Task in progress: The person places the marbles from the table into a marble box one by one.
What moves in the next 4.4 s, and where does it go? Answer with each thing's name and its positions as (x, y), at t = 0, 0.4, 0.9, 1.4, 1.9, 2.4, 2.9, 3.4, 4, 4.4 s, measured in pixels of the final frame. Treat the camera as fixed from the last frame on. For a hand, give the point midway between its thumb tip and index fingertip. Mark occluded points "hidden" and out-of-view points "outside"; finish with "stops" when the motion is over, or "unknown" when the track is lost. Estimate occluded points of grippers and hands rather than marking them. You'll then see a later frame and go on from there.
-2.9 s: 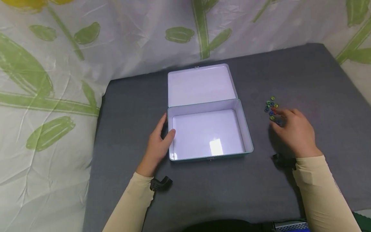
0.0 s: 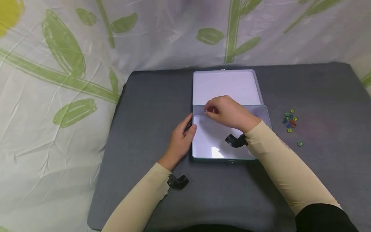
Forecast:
blue glass marble: (205, 111) (202, 118) (203, 124) stops
right hand: (202, 113) (199, 121) (199, 124) (199, 125) (199, 120) (202, 114) (216, 101) (241, 98) (288, 91) (301, 93)

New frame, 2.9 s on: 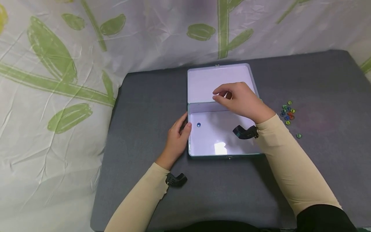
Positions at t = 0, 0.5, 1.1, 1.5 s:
right hand: (210, 98) (234, 93) (282, 83) (296, 84)

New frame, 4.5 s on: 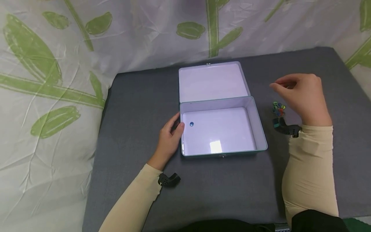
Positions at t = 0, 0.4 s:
right hand: (269, 86) (252, 90)

